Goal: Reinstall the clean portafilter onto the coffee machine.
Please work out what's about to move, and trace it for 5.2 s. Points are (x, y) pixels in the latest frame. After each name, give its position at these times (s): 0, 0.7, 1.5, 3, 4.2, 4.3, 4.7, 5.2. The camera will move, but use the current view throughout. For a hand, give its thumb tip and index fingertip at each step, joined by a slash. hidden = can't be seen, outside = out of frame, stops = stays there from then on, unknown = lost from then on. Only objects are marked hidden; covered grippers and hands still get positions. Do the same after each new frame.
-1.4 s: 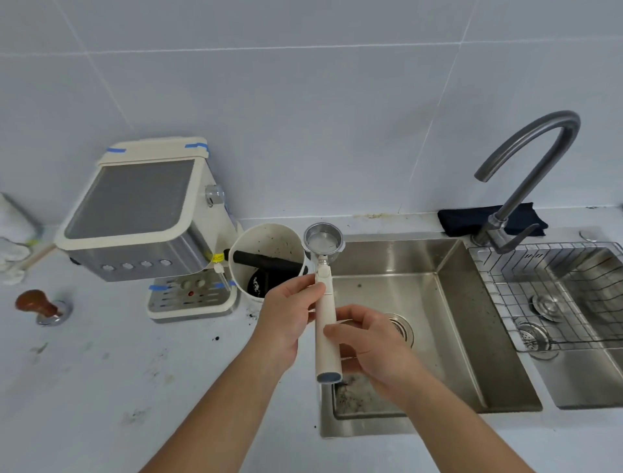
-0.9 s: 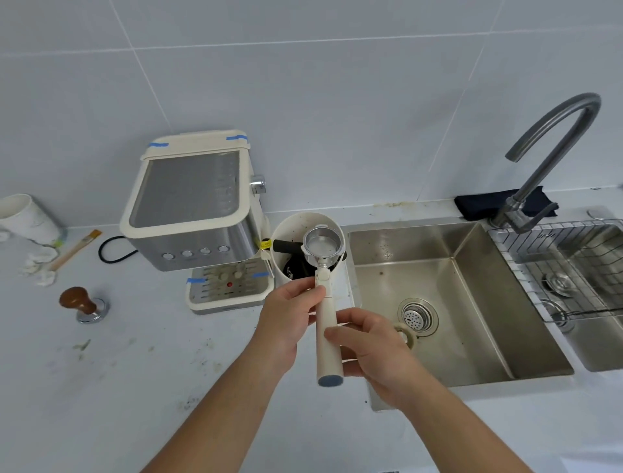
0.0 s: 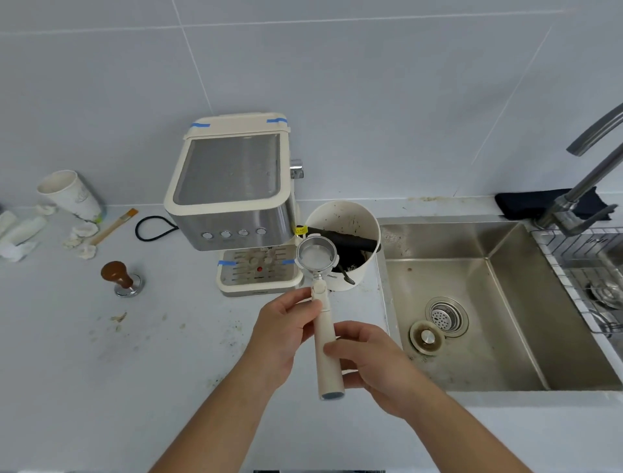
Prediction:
portafilter with cream handle: (323, 312) (259, 326) (249, 303) (202, 260) (189, 251) (191, 247) (188, 250) (223, 271)
left hand: (319, 305)/(320, 289) (257, 318)/(266, 304) (228, 187)/(239, 169) (239, 183)/(250, 164) stops
right hand: (325, 349)/(316, 337) (242, 358)/(251, 342) (232, 328)/(239, 309) (185, 257)/(204, 249) (175, 245)/(201, 239) (175, 242)/(201, 237) (174, 247)/(196, 238) (203, 280)/(212, 261)

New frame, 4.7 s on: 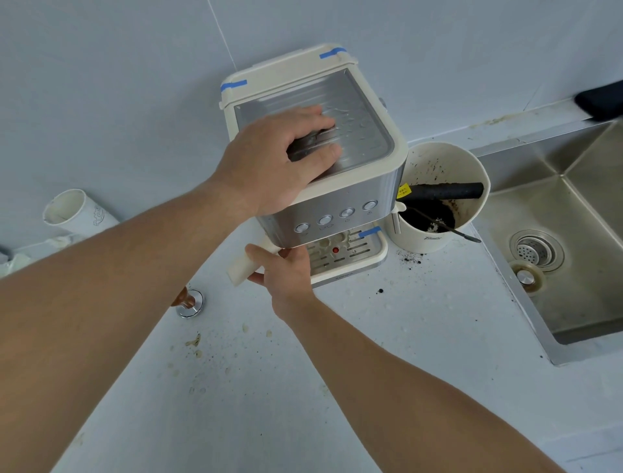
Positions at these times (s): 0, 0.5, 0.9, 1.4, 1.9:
portafilter with cream handle: (261, 250) (315, 265) (334, 262) stops
left hand: (335, 143)/(335, 114) (339, 149)/(335, 114) (345, 167)/(341, 119) (342, 171)/(341, 119) (341, 162)/(326, 120)
right hand: (246, 251)/(263, 233) (296, 282)/(299, 257) (317, 294)/(317, 263) (321, 298)/(316, 262) (343, 284)/(332, 258)

